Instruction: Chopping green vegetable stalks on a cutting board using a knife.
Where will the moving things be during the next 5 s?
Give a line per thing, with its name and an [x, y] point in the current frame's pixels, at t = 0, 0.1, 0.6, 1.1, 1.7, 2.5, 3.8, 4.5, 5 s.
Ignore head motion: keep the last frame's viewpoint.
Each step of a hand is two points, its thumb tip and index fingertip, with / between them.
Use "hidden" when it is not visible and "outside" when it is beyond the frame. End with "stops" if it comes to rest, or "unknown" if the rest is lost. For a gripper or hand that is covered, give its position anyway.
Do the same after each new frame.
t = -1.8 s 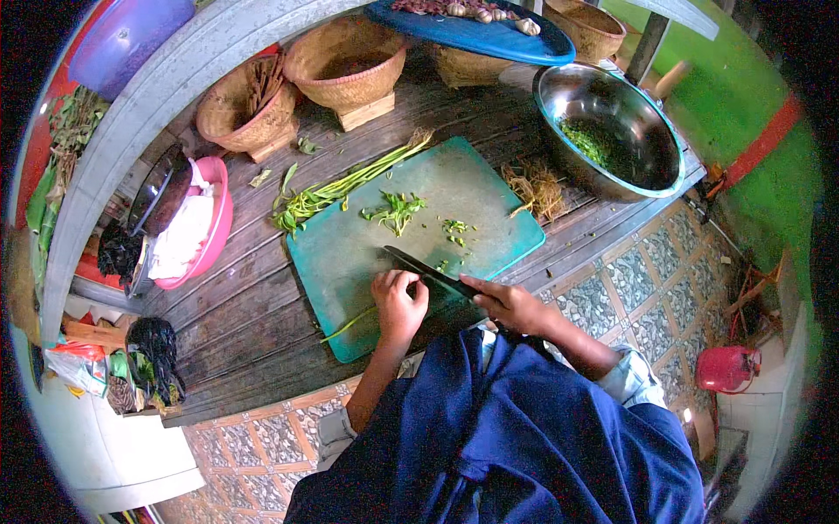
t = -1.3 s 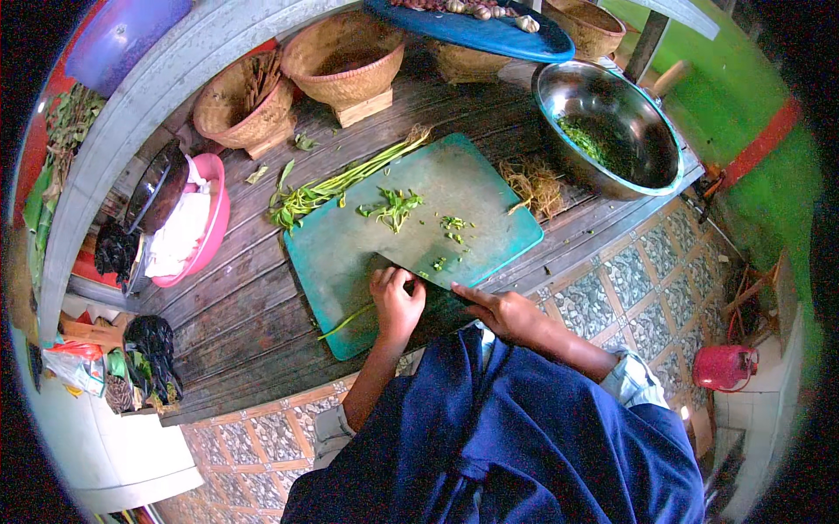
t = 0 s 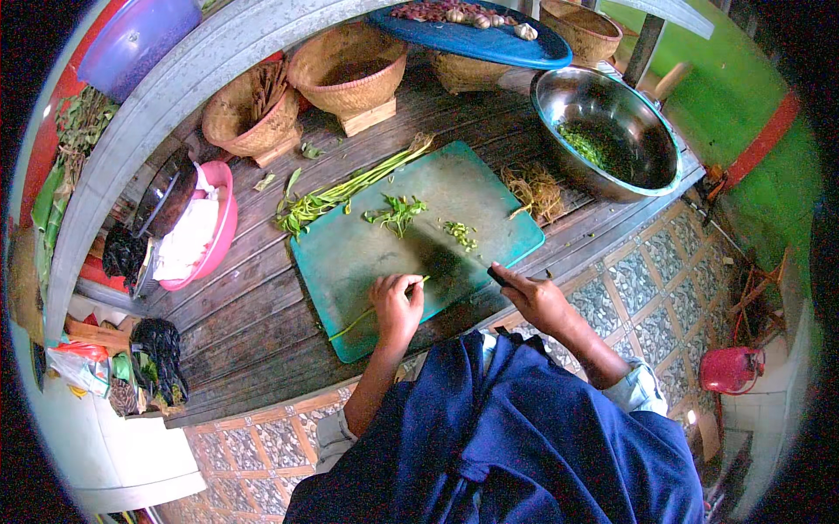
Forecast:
kitchen knife with black handle: [465, 257] [458, 273] [441, 287] [442, 290] [443, 280] [436, 290] [432, 278] [423, 283] [424, 289]
right hand: [505, 294]/[494, 268] [498, 310]/[486, 282] [485, 319]/[473, 300] [493, 321]/[476, 296] [485, 306]/[466, 280] [479, 322]/[463, 292] [469, 308]/[456, 281] [461, 314]/[446, 282] [463, 319]/[447, 292]

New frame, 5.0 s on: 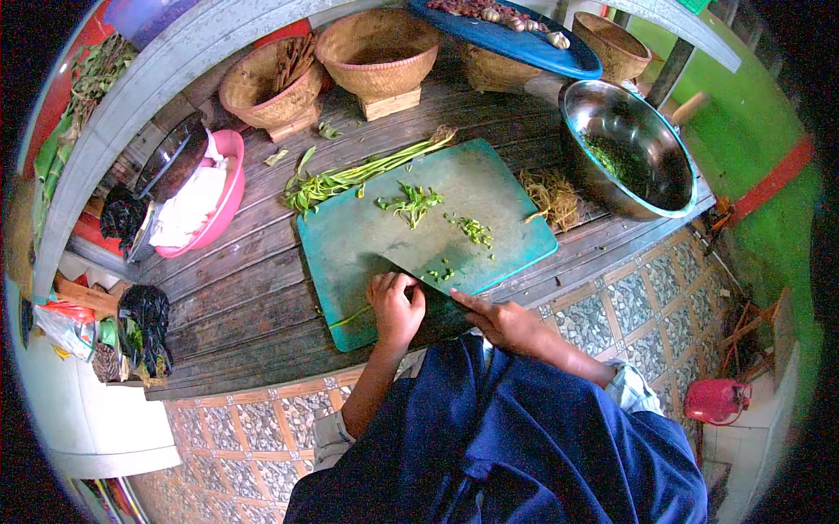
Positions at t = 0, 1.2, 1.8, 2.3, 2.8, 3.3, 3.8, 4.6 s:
kitchen knife with black handle: [431, 284] [439, 282] [438, 285] [444, 292] [442, 276] [426, 283] [431, 289] [460, 277]
right hand: [468, 319]/[455, 289] [477, 320]/[464, 286] [478, 322]/[467, 294] [483, 325]/[469, 294] [474, 308]/[464, 278] [465, 318]/[452, 288] [472, 324]/[458, 297] [494, 317]/[486, 285]

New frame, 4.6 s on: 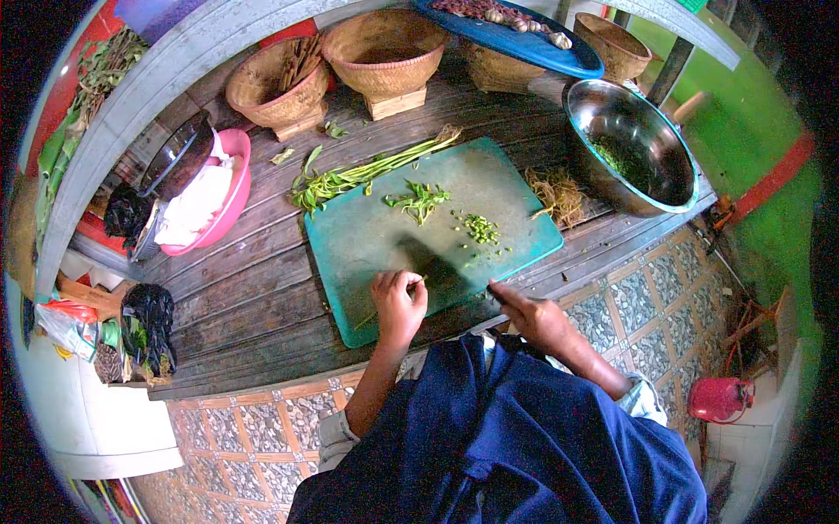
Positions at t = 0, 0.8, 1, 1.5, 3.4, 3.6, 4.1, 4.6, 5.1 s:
kitchen knife with black handle: [467, 272] [444, 277] [441, 291] [429, 281] [437, 281] [441, 295] [427, 291] [463, 285] [447, 279]
right hand: [501, 312]/[493, 280] [477, 309]/[465, 280] [480, 324]/[468, 295] [467, 317]/[454, 286] [473, 311]/[456, 283] [482, 321]/[464, 293] [472, 322]/[453, 291] [508, 320]/[494, 291] [486, 315]/[471, 282]

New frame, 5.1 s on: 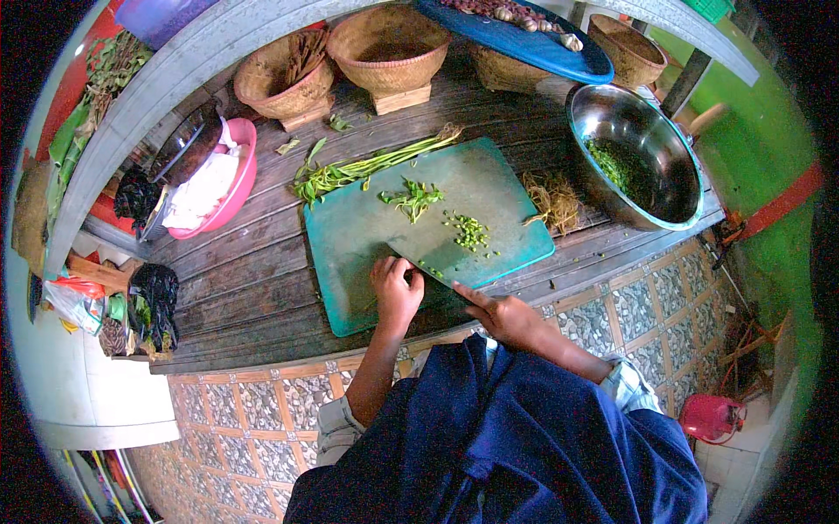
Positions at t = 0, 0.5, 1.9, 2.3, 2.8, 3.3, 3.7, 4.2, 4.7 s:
kitchen knife with black handle: [437, 276] [444, 284] [435, 286] [425, 276] [429, 282] [431, 288] [421, 282] [462, 268] [442, 280]
left hand: [418, 269]/[412, 267] [417, 272]/[412, 270] [411, 276]/[406, 274] [411, 275]/[406, 274] [410, 276]/[405, 276] [405, 280]/[401, 277] [405, 280]/[400, 279] [418, 275]/[418, 270] [418, 274]/[413, 272]
right hand: [472, 315]/[460, 281] [485, 322]/[471, 291] [473, 321]/[461, 291] [462, 311]/[450, 278] [464, 320]/[453, 285] [466, 320]/[456, 284] [452, 319]/[442, 284] [489, 309]/[482, 275] [475, 319]/[465, 291]

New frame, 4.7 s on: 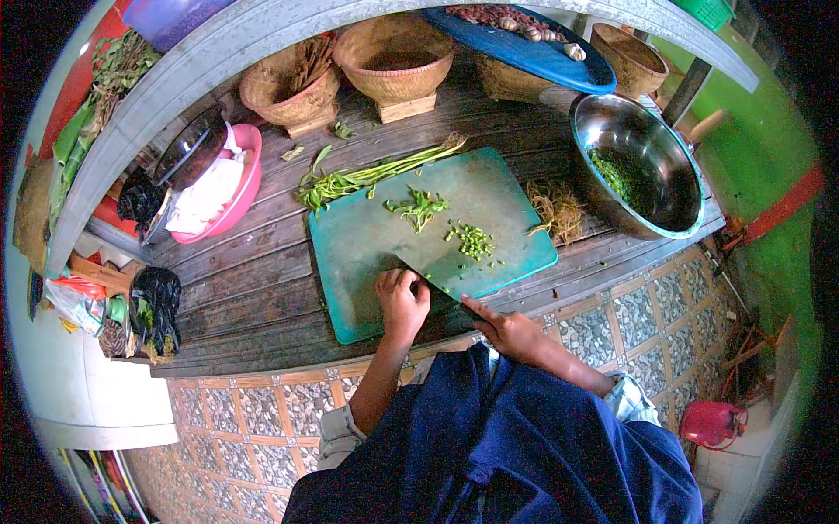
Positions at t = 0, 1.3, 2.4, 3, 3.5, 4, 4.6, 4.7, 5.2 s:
kitchen knife with black handle: [444, 290] [438, 294] [431, 287] [425, 291] [430, 299] [417, 291] [448, 292] [444, 289] [441, 291]
left hand: [421, 283]/[416, 281] [416, 287]/[411, 286] [413, 288]/[409, 287] [410, 291]/[406, 290] [406, 293]/[402, 292] [404, 296]/[403, 292] [422, 285]/[418, 285] stops
right hand: [478, 327]/[468, 300] [475, 327]/[462, 296] [464, 322]/[454, 288] [460, 326]/[447, 292] [470, 333]/[455, 300] [458, 325]/[444, 296] [484, 325]/[472, 295] [477, 324]/[466, 292] [476, 317]/[465, 288]

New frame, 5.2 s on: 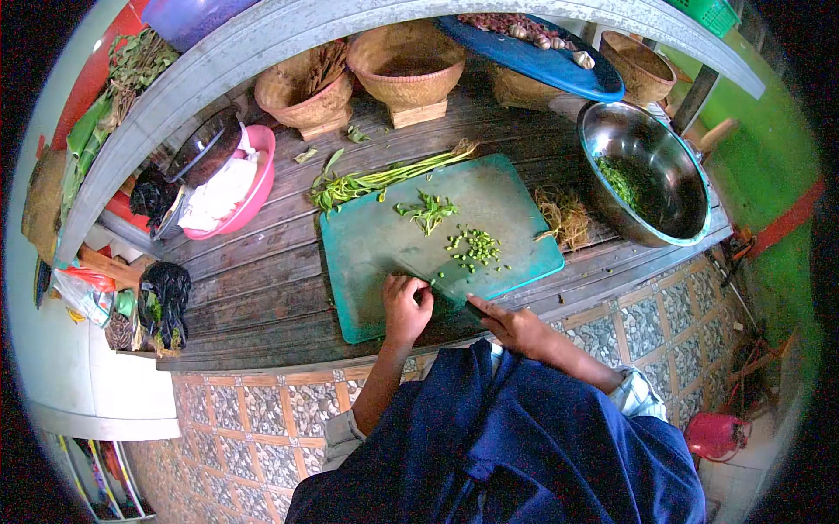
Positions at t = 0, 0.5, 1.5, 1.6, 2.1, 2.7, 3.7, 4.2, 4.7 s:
left hand: [428, 290]/[425, 288] [427, 289]/[423, 288] [424, 294]/[420, 293] [424, 295]/[420, 295] [421, 298]/[418, 298] [419, 304]/[417, 301] [417, 305]/[413, 304] [396, 303]/[390, 291] [381, 301]/[371, 287]
right hand: [482, 320]/[472, 291] [472, 315]/[463, 284] [481, 329]/[468, 299] [480, 331]/[466, 300] [476, 324]/[466, 292] [469, 328]/[457, 296] [476, 337]/[462, 307] [483, 337]/[470, 305] [490, 332]/[479, 305]

